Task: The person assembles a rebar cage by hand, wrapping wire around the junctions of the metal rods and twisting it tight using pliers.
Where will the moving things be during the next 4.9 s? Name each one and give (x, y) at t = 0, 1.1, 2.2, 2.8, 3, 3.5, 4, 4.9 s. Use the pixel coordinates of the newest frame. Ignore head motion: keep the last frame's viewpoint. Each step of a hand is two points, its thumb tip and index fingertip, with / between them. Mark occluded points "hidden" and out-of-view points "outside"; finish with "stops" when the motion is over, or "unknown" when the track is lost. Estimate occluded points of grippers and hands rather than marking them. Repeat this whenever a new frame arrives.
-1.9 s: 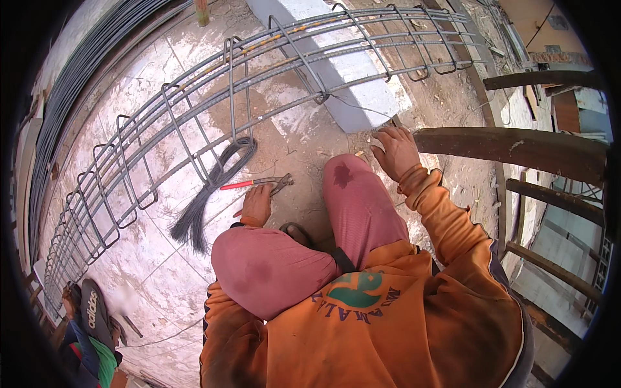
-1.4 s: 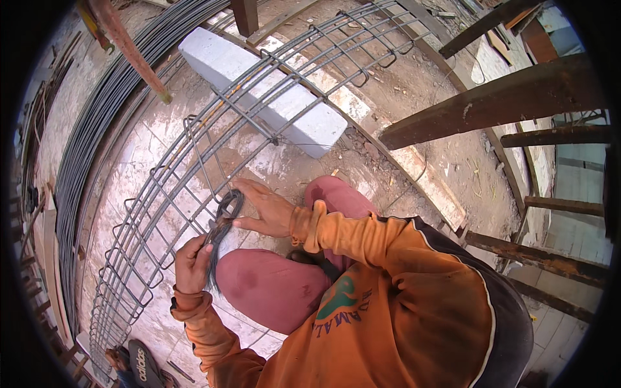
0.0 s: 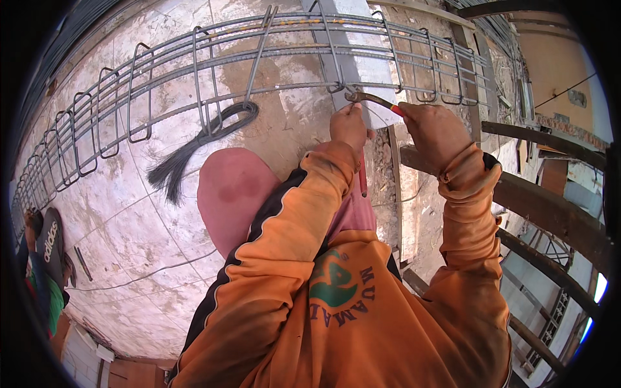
red-handled pliers: (374, 121) (372, 115) (375, 104) (384, 70) (389, 68) (385, 65) (385, 68) (389, 68)
left hand: (357, 102)/(366, 109) (362, 101)/(370, 105) (377, 81)/(382, 94) (375, 58)/(390, 65) (369, 73)/(377, 88) (369, 67)/(388, 73) (370, 51)/(385, 55) (372, 54)/(393, 58)
right hand: (409, 118)/(405, 116) (405, 105)/(400, 101) (404, 122)/(396, 98) (419, 51)/(406, 41) (423, 50)/(409, 43) (422, 52)/(409, 44) (423, 58)/(400, 41) (415, 54)/(401, 45)

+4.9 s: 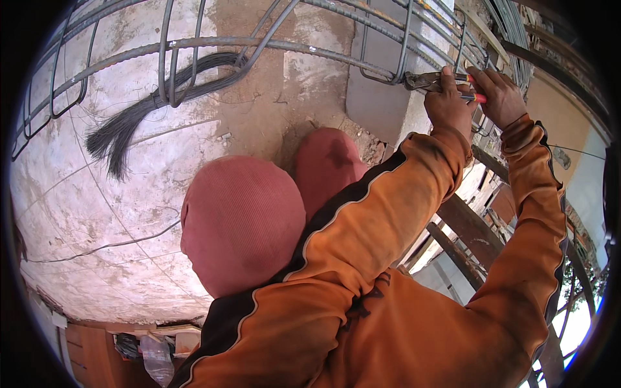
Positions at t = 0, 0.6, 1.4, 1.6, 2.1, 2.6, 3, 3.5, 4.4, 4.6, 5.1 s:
red-handled pliers: (444, 84) (441, 77) (449, 91) (451, 87) (450, 88) (450, 70) (452, 83) (456, 89) (460, 100) (453, 93) (467, 107)
left hand: (442, 65)/(459, 81) (361, 67)/(376, 73) (457, 75)/(464, 87) (458, 69)/(465, 82) (457, 67)/(465, 76) (452, 50)/(459, 58) (456, 73)/(457, 69) (458, 62)/(462, 72) (460, 69)/(463, 76) (451, 58)/(461, 74) (449, 71)/(456, 77)
right hand: (479, 86)/(471, 69) (475, 77)/(468, 64) (484, 121)/(482, 91) (483, 105)/(483, 68) (491, 107)/(486, 76) (490, 74)/(479, 48) (490, 103)/(482, 82) (508, 108)/(508, 83) (498, 143)/(499, 131) (497, 127)/(493, 92) (494, 143)/(492, 144)

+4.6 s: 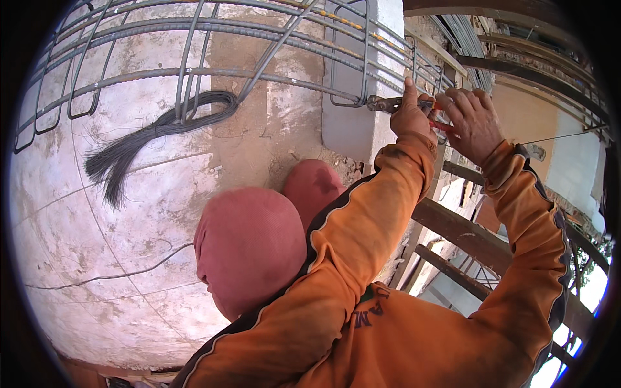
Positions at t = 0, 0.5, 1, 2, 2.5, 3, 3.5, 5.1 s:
red-handled pliers: (412, 108) (426, 117) (423, 127) (442, 156) (475, 158) (376, 116) hidden (397, 109)
thin piece of tie wire: hidden hidden hidden hidden (467, 191) (400, 249) (462, 176) (356, 118)
left hand: (406, 79)/(417, 92) (405, 90)/(413, 94) (399, 92)/(411, 100) (475, 171)/(470, 168) (552, 183)/(539, 172) (415, 139)/(412, 128) (476, 106)/(482, 129) (332, 24)/(336, 5)
right hand: (455, 127)/(444, 98) (453, 139)/(454, 143) (456, 152)/(454, 143) (458, 210)/(463, 198) (454, 194)/(450, 188) (402, 245)/(387, 251) (459, 187)/(451, 187) (360, 117)/(350, 123)

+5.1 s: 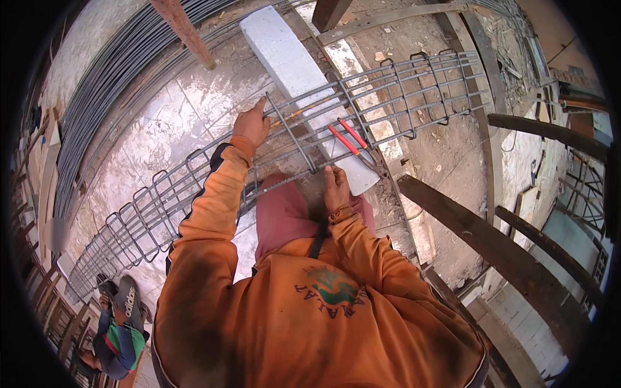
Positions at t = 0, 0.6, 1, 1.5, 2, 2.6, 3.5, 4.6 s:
thin piece of tie wire: (328, 169) (309, 164) (311, 169) (312, 176) (363, 170) (309, 172) hidden hidden
left hand: (266, 121)/(259, 100) (262, 115)/(268, 91) (260, 114)/(266, 89) (260, 107)/(257, 83) (274, 129)/(274, 116) (261, 118)/(257, 85) (265, 115)/(271, 87) (263, 112)/(270, 92)
right hand: (327, 170)/(327, 173) (308, 166)/(307, 170) (307, 173)/(310, 168) (316, 182)/(315, 177) (359, 171)/(356, 166) (304, 178)/(314, 168) (304, 161)/(308, 155) (305, 165)/(308, 154)

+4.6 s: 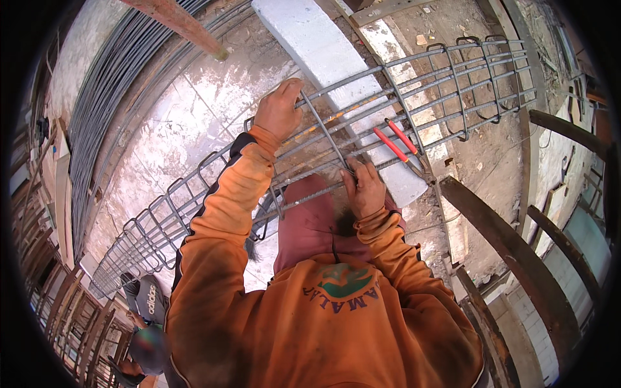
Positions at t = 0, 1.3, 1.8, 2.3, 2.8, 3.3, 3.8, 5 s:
thin piece of tie wire: hidden hidden hidden (367, 222) (334, 256) (337, 249) (343, 230) (368, 276)
left hand: (294, 108)/(301, 84) (295, 105)/(313, 71) (298, 106)/(304, 77) (338, 203)/(331, 179) (279, 215)/(303, 223) (297, 209)/(319, 208) (295, 183)/(308, 170) (132, 159)/(128, 140)
right hand: (347, 173)/(351, 161) (339, 148)/(342, 131) (338, 149)/(337, 136) (368, 229)/(367, 230) (347, 265)/(339, 264) (346, 265)/(342, 251) (364, 250)/(356, 245) (377, 285)/(367, 277)

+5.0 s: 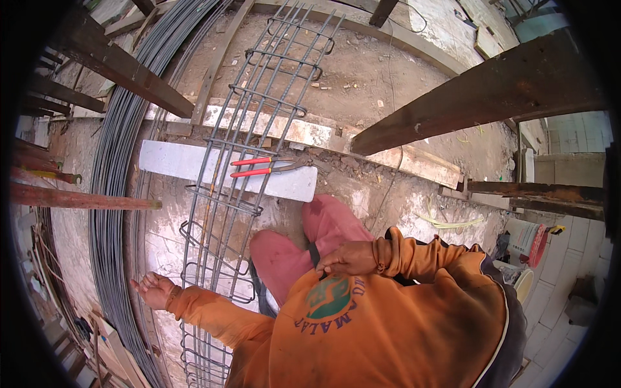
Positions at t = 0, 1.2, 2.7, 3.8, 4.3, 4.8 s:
thin piece of tie wire: (315, 269) (246, 194) (240, 243) (269, 208) (234, 201) (211, 197)
left hand: (136, 285)/(129, 277) (204, 205)/(196, 201) (146, 253)/(148, 247) (203, 206)/(197, 202) (207, 192)/(195, 184) (202, 206)/(188, 194)
right hand: (329, 271)/(320, 271) (255, 197)/(249, 192) (255, 250)/(243, 247) (280, 204)/(267, 198) (247, 198)/(237, 193) (218, 203)/(214, 197)

